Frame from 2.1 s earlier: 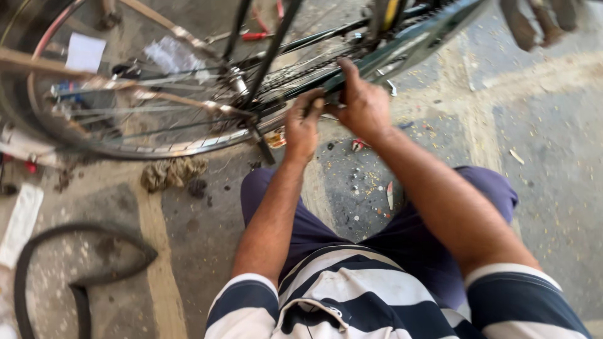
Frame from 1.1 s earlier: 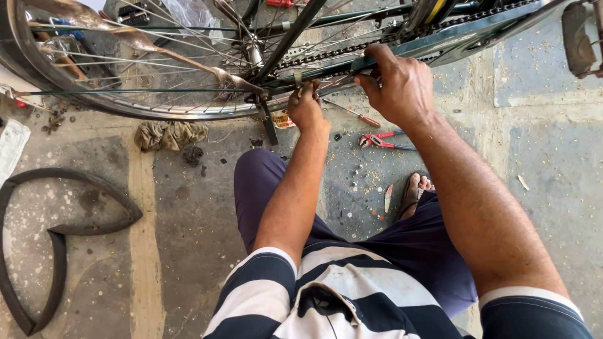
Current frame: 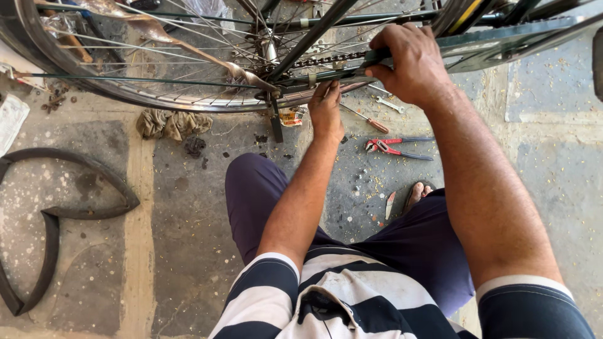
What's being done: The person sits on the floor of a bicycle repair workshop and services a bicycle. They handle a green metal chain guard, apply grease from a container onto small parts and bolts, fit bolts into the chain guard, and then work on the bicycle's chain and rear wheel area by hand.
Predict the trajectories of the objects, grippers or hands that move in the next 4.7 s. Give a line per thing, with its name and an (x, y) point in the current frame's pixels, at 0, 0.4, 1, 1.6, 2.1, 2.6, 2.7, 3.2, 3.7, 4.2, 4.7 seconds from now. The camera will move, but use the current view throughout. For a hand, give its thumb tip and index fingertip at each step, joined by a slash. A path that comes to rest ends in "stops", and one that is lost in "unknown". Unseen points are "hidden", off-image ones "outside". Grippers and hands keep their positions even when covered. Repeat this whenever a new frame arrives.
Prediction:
green metal chain guard: (485, 47) (475, 49) (472, 51) (471, 52) (358, 65) (386, 64) (392, 64) (422, 63) (460, 56) (431, 63) (424, 66)
left hand: (338, 73)/(337, 68) (337, 77)/(340, 71) (347, 82)/(341, 64) (348, 77)/(351, 68) (345, 79)/(344, 76) (336, 85)/(334, 87) (338, 87)/(336, 85) (342, 98)/(343, 82) (339, 96)/(344, 70) (341, 97)/(347, 70) (346, 95)/(353, 74)
right hand: (368, 72)/(378, 45) (360, 69)/(348, 54) (358, 70)/(347, 54) (351, 72)/(353, 51) unknown

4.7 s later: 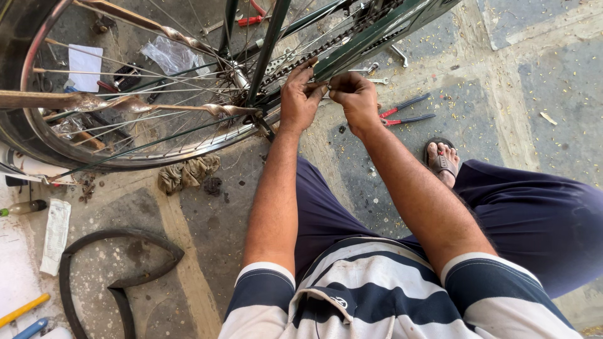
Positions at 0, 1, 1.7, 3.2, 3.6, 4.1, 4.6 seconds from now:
green metal chain guard: (386, 31) (387, 34) (385, 32) (407, 11) stops
small metal bolt: (327, 89) (329, 88) (330, 87) (325, 85) (324, 82) (323, 72) (320, 72)
left hand: (325, 86)/(324, 65) (325, 86)/(323, 65) (325, 84)/(324, 65) (323, 71)/(319, 62) (321, 69)/(317, 61) stops
right hand: (330, 90)/(334, 82) (331, 88)/(334, 80) (331, 90)/(332, 83) (329, 80)/(327, 73) (327, 80)/(331, 76) (328, 74)/(329, 67) (322, 74)/(324, 70)

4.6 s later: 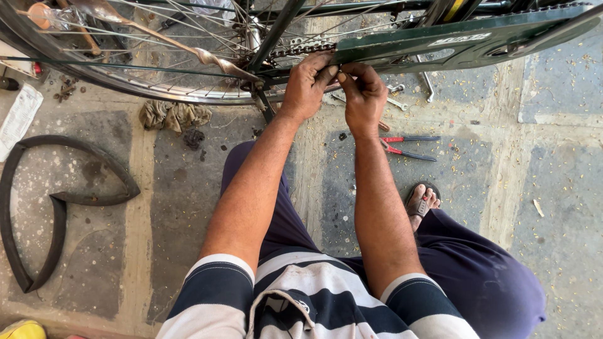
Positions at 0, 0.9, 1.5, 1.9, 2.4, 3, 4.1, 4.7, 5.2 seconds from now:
green metal chain guard: (455, 45) (401, 78) (408, 74) (441, 58) (295, 100) stops
small metal bolt: (339, 71) hidden hidden hidden hidden (331, 129) (338, 154) (333, 162) (327, 161)
left hand: (337, 67)/(341, 57) (334, 71)/(335, 55) (340, 85)/(334, 61) (340, 89)/(332, 53) (333, 94)/(329, 72) (329, 134)/(332, 128) (334, 159)/(332, 154) (331, 166)/(329, 160) (334, 166)/(332, 162)
right hand: (341, 74)/(344, 70) (372, 97)/(374, 93) (375, 119)/(374, 114) (376, 119)/(375, 115) (363, 125)/(363, 117) (348, 144)/(348, 137) (340, 158)/(346, 152) (338, 154)/(345, 163) (340, 151)/(348, 165)

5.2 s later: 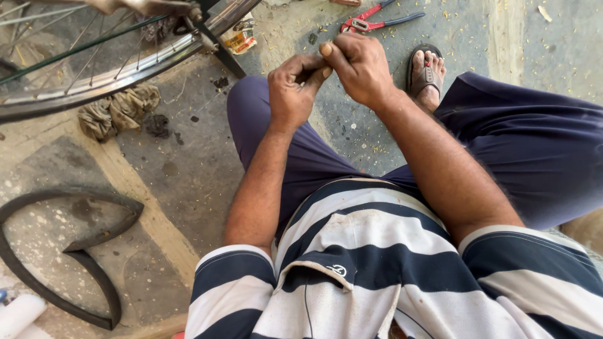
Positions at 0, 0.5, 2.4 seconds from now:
left hand: (328, 67)/(324, 63) (308, 74)/(310, 65) (274, 66)/(287, 84)
right hand: (327, 45)/(341, 58) (359, 78)/(361, 73) unknown

